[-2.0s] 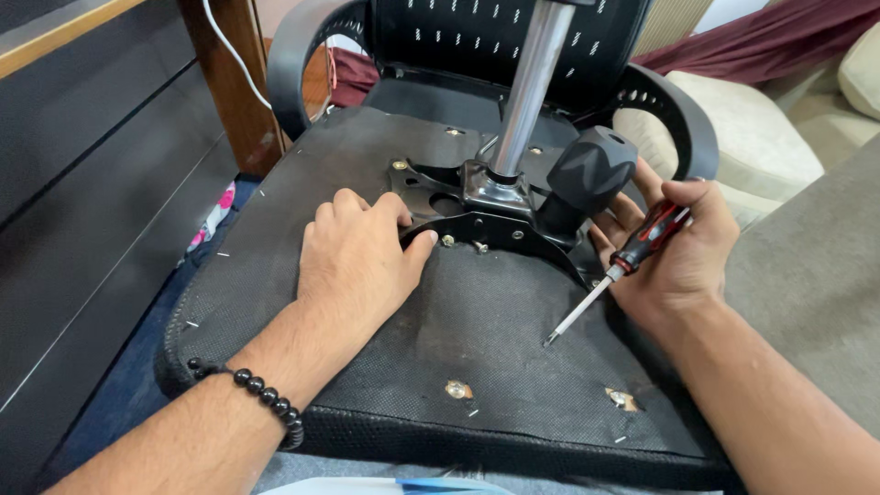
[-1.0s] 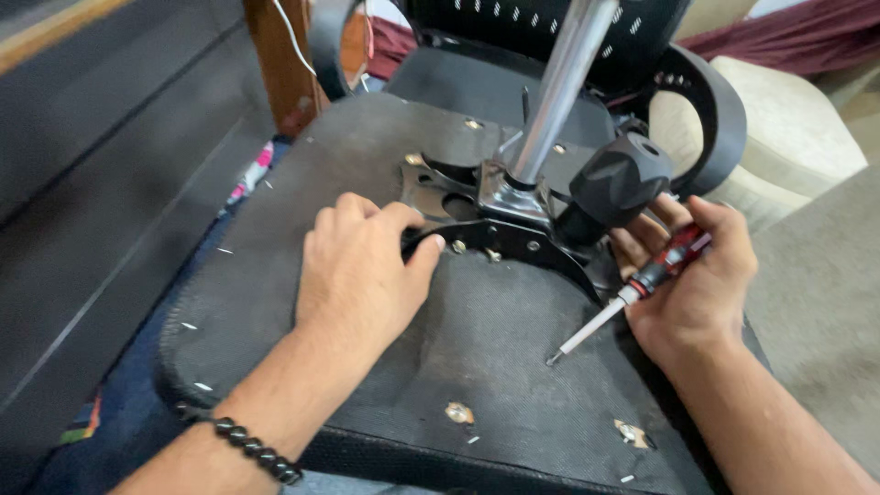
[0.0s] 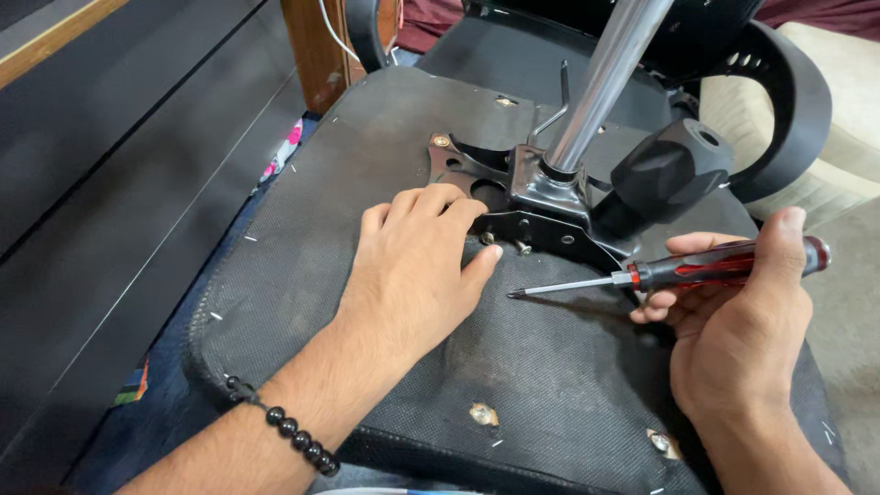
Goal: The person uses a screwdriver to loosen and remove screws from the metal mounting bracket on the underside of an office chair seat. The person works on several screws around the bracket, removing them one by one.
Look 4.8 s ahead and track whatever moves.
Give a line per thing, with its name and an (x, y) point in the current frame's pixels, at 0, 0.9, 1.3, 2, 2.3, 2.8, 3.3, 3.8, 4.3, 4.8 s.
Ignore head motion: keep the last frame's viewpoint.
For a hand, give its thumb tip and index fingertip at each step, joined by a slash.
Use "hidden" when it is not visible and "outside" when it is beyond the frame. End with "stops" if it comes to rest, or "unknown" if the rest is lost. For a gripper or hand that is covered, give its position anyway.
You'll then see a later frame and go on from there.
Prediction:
red and black screwdriver: (667, 274) (575, 271) (543, 280) (536, 280) (528, 282) (520, 271) (500, 268) (486, 257) (468, 307) (494, 288)
left hand: (494, 255)/(476, 211) (441, 244)/(443, 221) (458, 249)/(451, 217) (477, 268)/(479, 225) (474, 266)/(478, 253) (474, 258)/(479, 243) (465, 260)/(477, 241) (460, 254)/(476, 226) (446, 293)/(458, 239) (464, 387)/(451, 257)
right hand: (803, 218)/(681, 250) (603, 281)/(592, 252) (554, 291)/(568, 294) (570, 281)/(581, 294) (567, 310)/(584, 271) (557, 313)/(581, 262) (496, 304)/(558, 268) (506, 319)/(523, 235) (452, 376)/(472, 293) (489, 339)/(514, 275)

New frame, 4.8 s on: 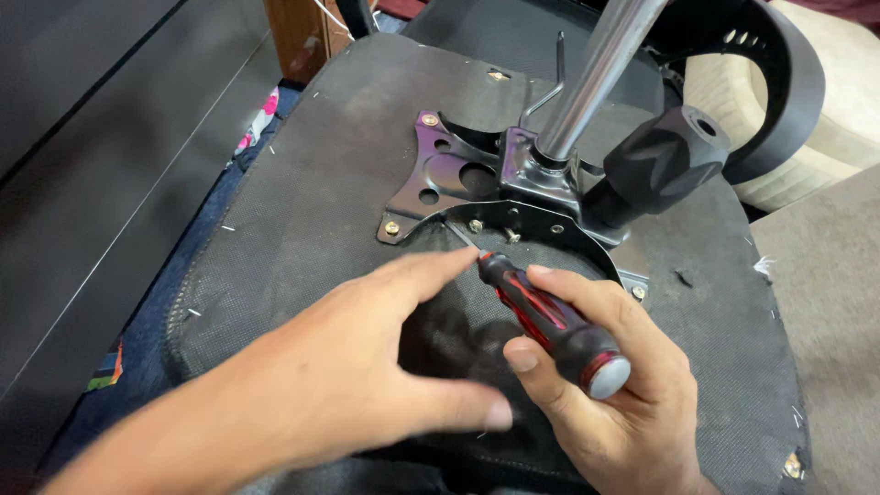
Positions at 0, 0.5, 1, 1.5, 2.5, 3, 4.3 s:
red and black screwdriver: (523, 294) (482, 254) (544, 293) (520, 299) (525, 297) (531, 294) (509, 311)
left hand: (495, 410)/(471, 254) outside outside/(813, 404) outside unknown
right hand: (515, 350)/(544, 280) (534, 368)/(559, 296) (538, 347)/(563, 281) (513, 352)/(540, 285) (518, 351)/(544, 286) (519, 351)/(554, 280) (495, 363)/(524, 294)

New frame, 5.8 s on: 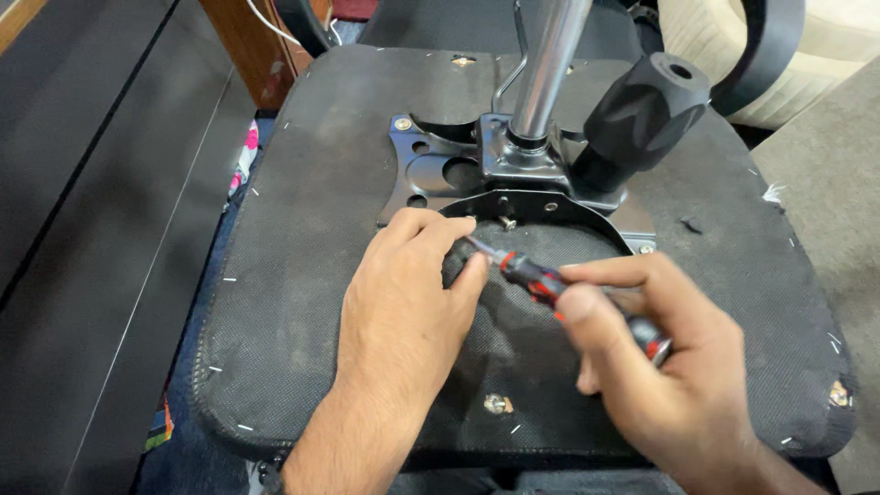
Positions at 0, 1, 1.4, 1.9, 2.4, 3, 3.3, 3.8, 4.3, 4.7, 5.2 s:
red and black screwdriver: (538, 282) (530, 299) (526, 308) (536, 301) (529, 301) (532, 303) (531, 303) (524, 304) (522, 314) (518, 320) (514, 326)
left hand: (482, 259)/(465, 226) (481, 269)/(470, 224) (478, 270)/(449, 204) (484, 268)/(454, 205) (482, 267)/(465, 208) (483, 270)/(463, 215) (483, 270)/(466, 221) (481, 271)/(472, 233) (492, 258)/(480, 249) (498, 252)/(485, 259) (500, 250)/(485, 267)
right hand: (576, 315)/(576, 285) (581, 340)/(560, 299) (553, 348)/(543, 325) (587, 303)/(548, 343) (548, 339)/(544, 369) (558, 328)/(553, 358) (541, 326)/(557, 368) (530, 326)/(558, 364) (502, 345)/(543, 365) (497, 371)/(535, 359) (507, 362)/(530, 370)

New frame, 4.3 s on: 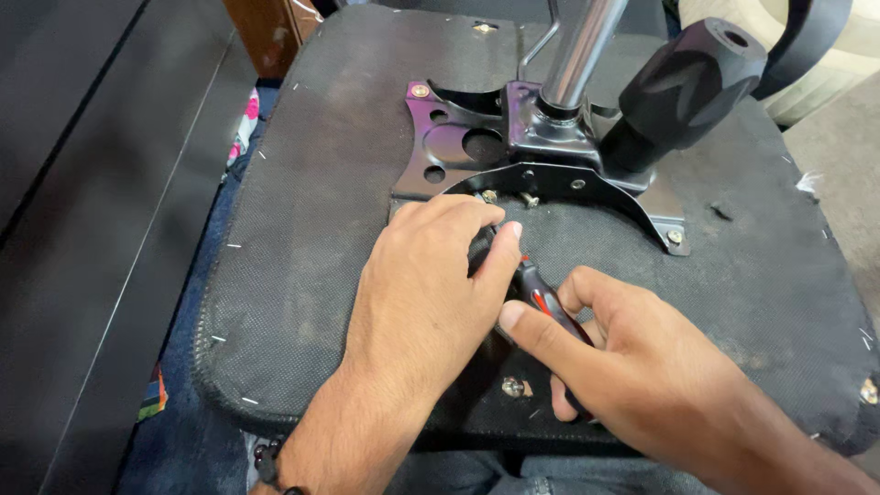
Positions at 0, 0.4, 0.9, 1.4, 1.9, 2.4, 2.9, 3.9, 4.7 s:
red and black screwdriver: (539, 293) (535, 299) (529, 305) (530, 304) (532, 300) (532, 297) (536, 306) (521, 301) (524, 310)
left hand: (513, 231)/(498, 221) (519, 225)/(502, 232) (522, 222)/(501, 241) (535, 231)/(514, 253) (522, 226)/(503, 247) (523, 226)/(505, 249) (521, 222)/(504, 248) (511, 219)/(491, 243) (507, 220)/(490, 255)
right hand: (515, 325)/(556, 347) (508, 352)/(547, 341) (519, 343)/(539, 352) (520, 320)/(540, 360) (543, 311)/(532, 314) (534, 303)/(529, 324) (539, 325)/(525, 287) (511, 322)/(530, 292) (508, 336)/(518, 296)

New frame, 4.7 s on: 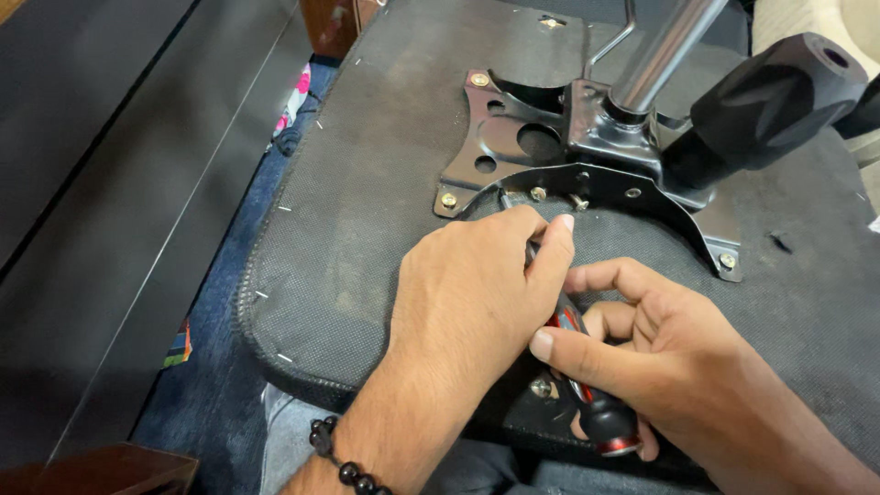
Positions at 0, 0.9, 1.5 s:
left hand: (561, 224)/(536, 257) (568, 224)/(538, 257) (557, 206)/(536, 228)
right hand: (546, 342)/(557, 302) (563, 326)/(558, 304) (578, 308)/(569, 325)

